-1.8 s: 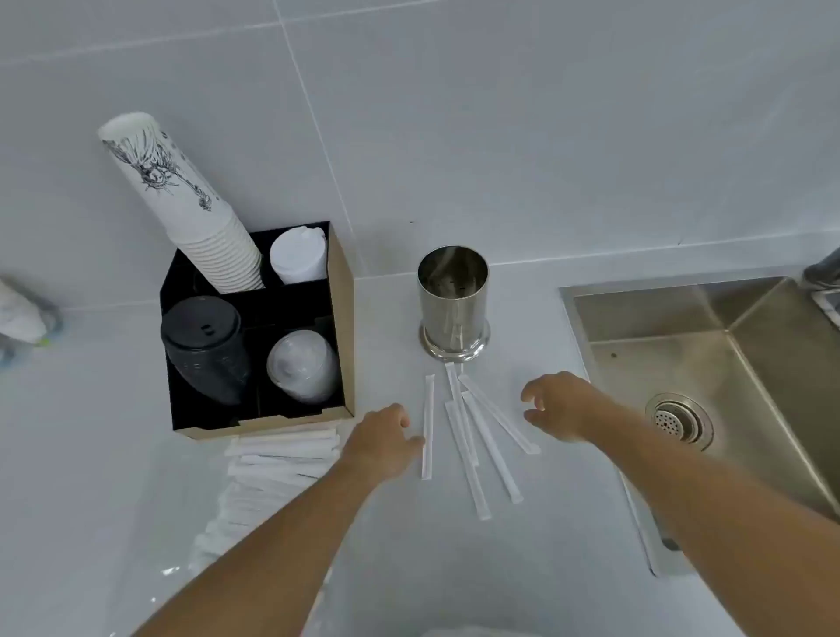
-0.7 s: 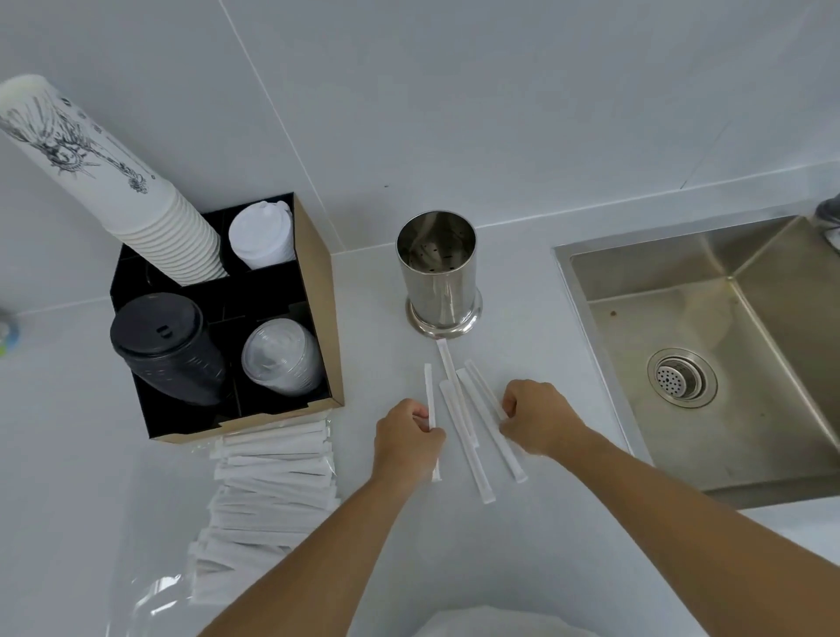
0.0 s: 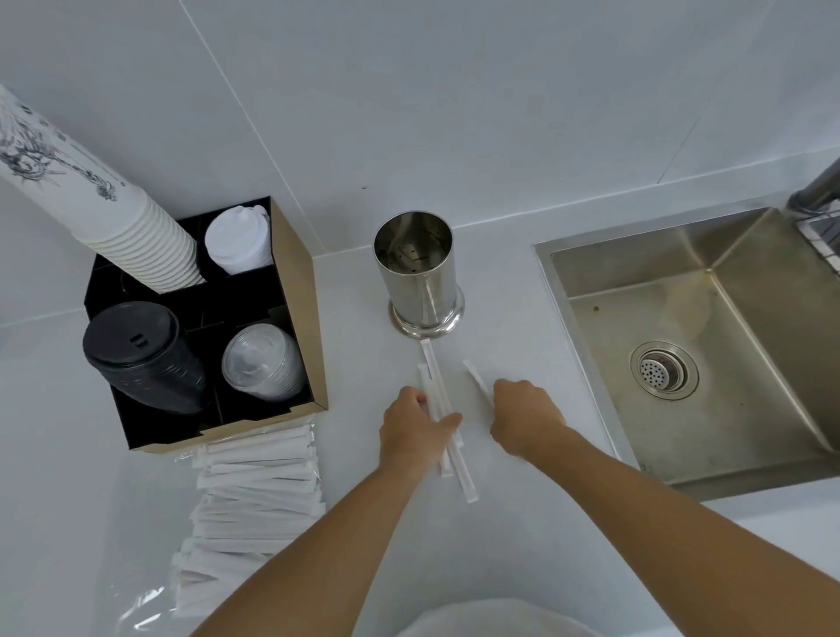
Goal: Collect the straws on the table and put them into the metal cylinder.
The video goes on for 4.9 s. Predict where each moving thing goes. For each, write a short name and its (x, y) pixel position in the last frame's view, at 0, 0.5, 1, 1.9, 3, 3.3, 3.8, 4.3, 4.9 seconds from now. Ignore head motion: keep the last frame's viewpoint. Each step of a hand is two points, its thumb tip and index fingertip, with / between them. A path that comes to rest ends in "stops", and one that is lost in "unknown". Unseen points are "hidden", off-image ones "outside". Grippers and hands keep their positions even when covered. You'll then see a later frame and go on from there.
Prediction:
small bunch of paper-wrapped straws: (441, 415) (445, 403) (462, 405) (435, 373) (434, 372) (448, 384) (447, 377) (429, 383) (360, 317)
small bunch of paper-wrapped straws: (483, 386) (513, 390) (525, 386) (523, 378) (504, 368) (489, 378) (488, 373) (499, 376) (516, 268)
left hand: (461, 413)/(428, 400) (441, 413)/(440, 403) (433, 406)/(439, 393) (446, 378)/(443, 376) (434, 377)/(437, 375) (451, 389)/(457, 387) (448, 381)/(436, 390) (441, 392)/(438, 392) (385, 322)/(385, 324)
right hand: (507, 417)/(502, 409) (516, 413)/(510, 407) (519, 398)/(514, 400) (512, 389)/(512, 399) (490, 381)/(495, 387) (482, 386)/(485, 394) (479, 383)/(486, 393) (491, 387)/(492, 389) (495, 282)/(490, 287)

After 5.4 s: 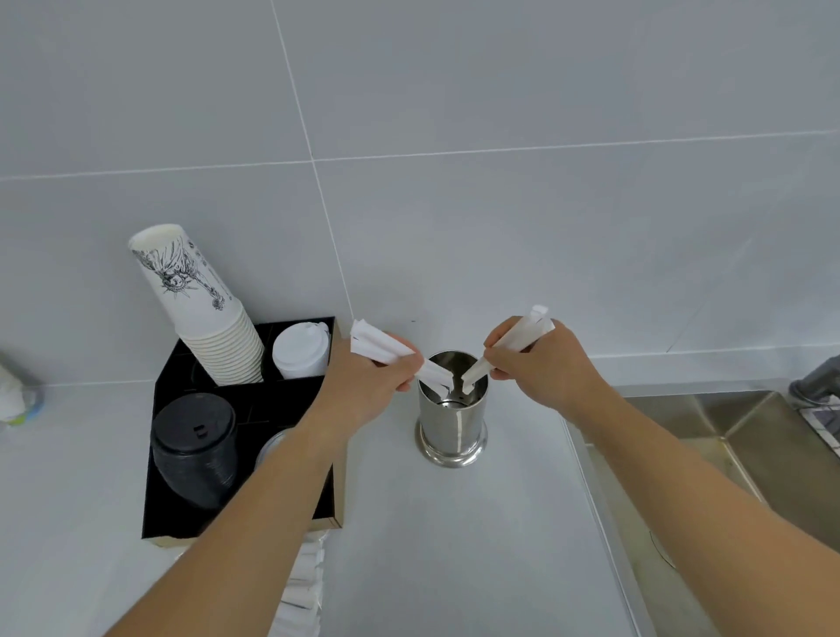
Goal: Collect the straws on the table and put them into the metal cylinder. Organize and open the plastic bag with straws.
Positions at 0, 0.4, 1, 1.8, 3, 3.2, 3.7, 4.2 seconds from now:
small bunch of paper-wrapped straws: (400, 356) (421, 369) (425, 379) (449, 389) stops
small bunch of paper-wrapped straws: (509, 344) (475, 360) (448, 388) (444, 399) hidden hidden hidden hidden
clear plastic bag: (299, 584) (299, 584) (299, 584) (299, 584) (299, 584) (299, 584) outside outside
large bundle of paper-wrapped straws: (302, 584) (302, 584) (302, 584) (302, 584) (302, 584) (302, 584) outside outside
left hand: (415, 357)/(417, 361) (434, 377)/(439, 378) (441, 391)/(442, 385) (429, 395)/(436, 390) outside outside (98, 630)/(102, 627) outside
right hand: (496, 351)/(490, 352) (467, 372)/(460, 371) (455, 392)/(447, 390) (477, 386)/(461, 382) (372, 566)/(364, 568) (343, 595)/(343, 593) (279, 631)/(317, 604) (290, 623)/outside

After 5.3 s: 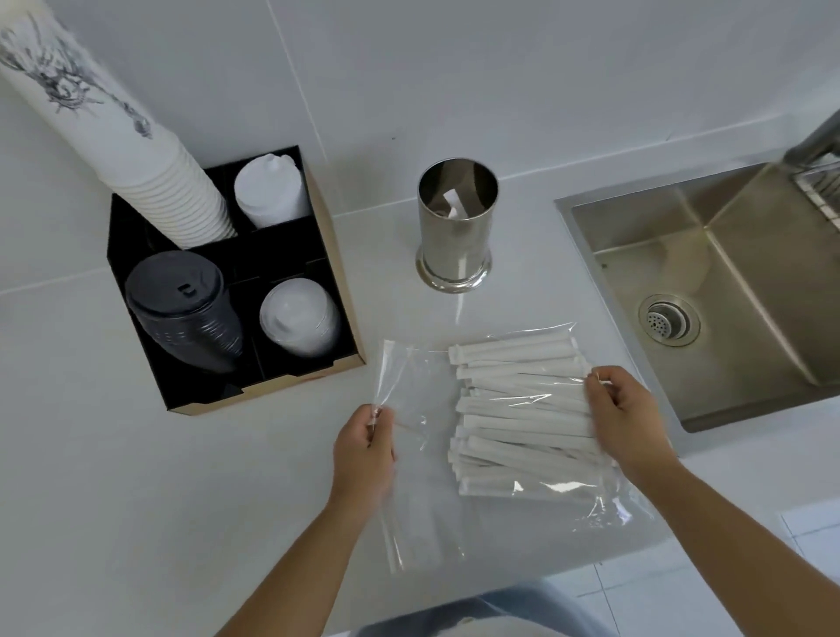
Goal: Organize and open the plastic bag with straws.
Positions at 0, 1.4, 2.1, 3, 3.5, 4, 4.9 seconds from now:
clear plastic bag: (492, 440) (515, 420) (513, 422) (519, 425) stops
large bundle of paper-wrapped straws: (528, 414) (555, 395) stops
left hand: (389, 408)/(388, 436) (452, 390)/(428, 346) (422, 347)/(428, 341) (424, 361)/(437, 353) (427, 374)/(418, 388) (419, 388)/(414, 392) (392, 415)/(375, 398)
right hand: (590, 377)/(582, 382) (502, 377)/(502, 352) (490, 387)/(486, 355) (451, 443)/(440, 408) (469, 448)/(457, 411) (488, 428)/(487, 398) (489, 432)/(485, 394)

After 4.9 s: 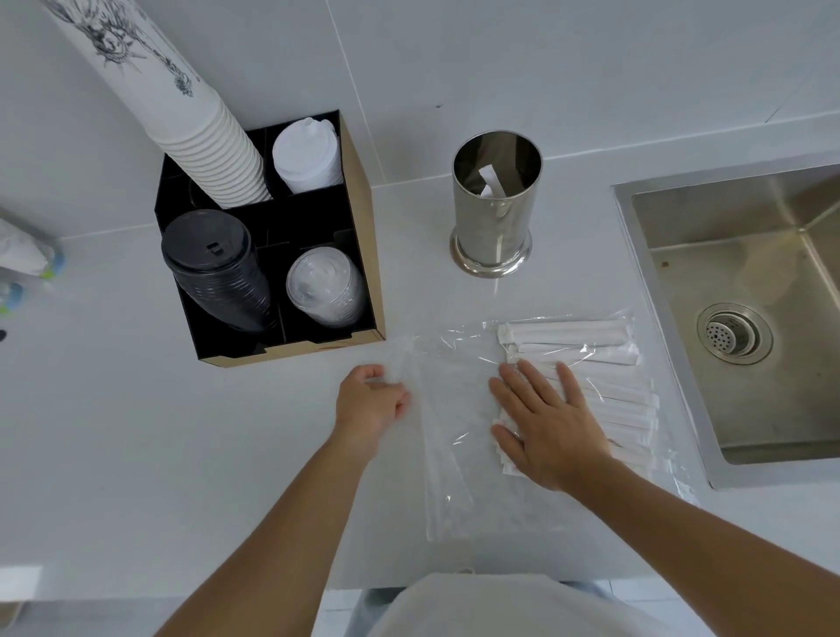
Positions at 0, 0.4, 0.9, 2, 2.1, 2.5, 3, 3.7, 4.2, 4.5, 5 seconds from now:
clear plastic bag: (538, 427) (535, 425) (527, 420) (525, 420) (523, 420) (502, 426) (502, 427) (531, 422) (525, 420) (526, 424) (514, 405)
large bundle of paper-wrapped straws: (580, 397) (580, 397) (580, 397) (580, 397) (580, 397) (580, 397) (580, 397) (577, 410) (575, 412) (580, 416) (578, 428)
left hand: (402, 394)/(389, 375) (416, 400)/(410, 385) (417, 395)/(399, 390) (414, 458)/(401, 446) (407, 457)/(398, 445) (369, 441)/(372, 431) (405, 510)/(399, 491) (523, 531)/(530, 531) (546, 510)/(550, 516) (542, 513)/(550, 520) (530, 501)/(537, 510)
right hand: (500, 427)/(502, 387) (499, 425)/(502, 385) (500, 425)/(503, 386) (495, 450)/(501, 407) (493, 476)/(498, 431) (495, 474)/(500, 429) (498, 447)/(510, 406) (587, 316)/(582, 321) (581, 311)/(585, 324) (591, 315)/(598, 326) (602, 299)/(614, 297)

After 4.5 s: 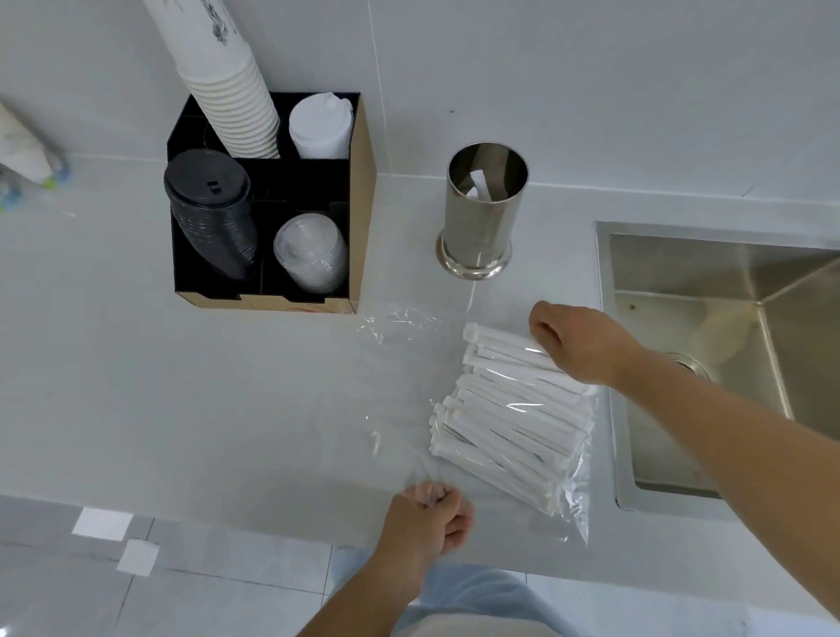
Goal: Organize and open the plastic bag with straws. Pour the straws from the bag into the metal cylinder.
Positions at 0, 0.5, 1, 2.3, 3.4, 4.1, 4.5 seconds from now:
clear plastic bag: (466, 414) (455, 389) (380, 315) outside (796, 60) (691, 61) (689, 24)
large bundle of paper-wrapped straws: (516, 416) (508, 422) (473, 374) (495, 132) (726, 220) (688, 225) (686, 198)
left hand: (461, 496)/(466, 504) (452, 482)/(455, 490) (424, 414)/(424, 419) (456, 78)/(500, 65) (626, 128)/(686, 129) (572, 176)/(631, 163) (570, 150)/(631, 137)
right hand: (545, 325)/(548, 337) (549, 305)/(562, 307) (534, 189)/(549, 210) unknown

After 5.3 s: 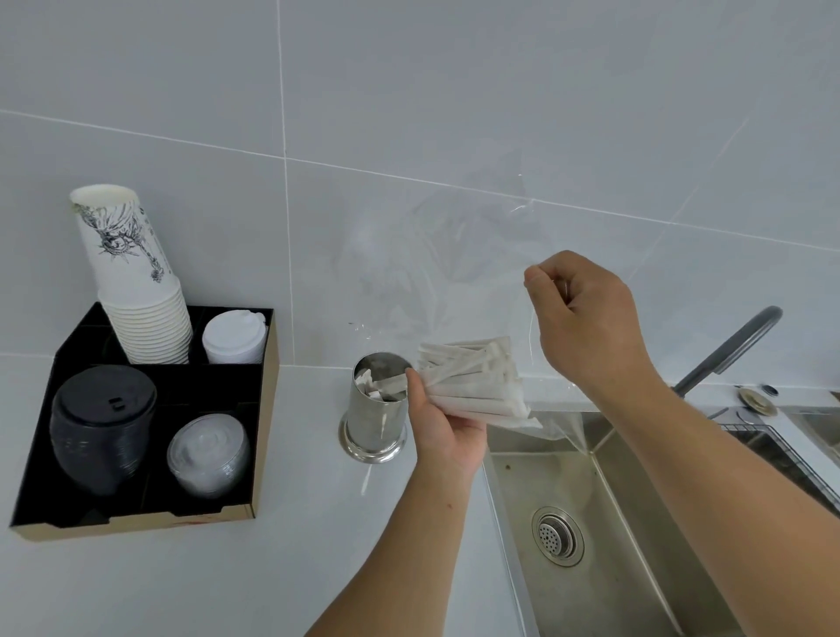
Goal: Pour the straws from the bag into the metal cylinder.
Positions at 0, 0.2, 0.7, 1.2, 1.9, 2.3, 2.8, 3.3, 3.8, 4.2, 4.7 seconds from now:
clear plastic bag: (453, 296) (449, 292) (436, 288) (420, 284) (429, 256) (440, 247) (449, 250) (459, 234) (509, 229) (568, 225) (668, 250)
large bundle of paper-wrapped straws: (462, 381) (441, 381) (417, 375) (396, 368) (391, 360) (389, 358) (390, 361) (388, 362) (392, 369) (399, 375) (399, 375)
left hand: (415, 364)/(448, 351) (412, 364)/(445, 353) (405, 365)/(429, 356) (404, 363)/(427, 358) (398, 354)/(415, 349) (396, 358)/(418, 354) (400, 355)/(416, 349) (401, 359)/(419, 355) (421, 374)/(438, 371) (422, 378)/(447, 373) (465, 376)/(469, 377)
right hand: (539, 267)/(532, 295) (526, 266)/(522, 294) (501, 240)/(501, 267) (470, 219)/(467, 241) (474, 172)/(473, 194) (479, 159)/(477, 182) (502, 158)/(499, 182) (506, 137)/(503, 164) (574, 124)/(567, 154) (667, 116)/(656, 153) (815, 144)/(790, 182)

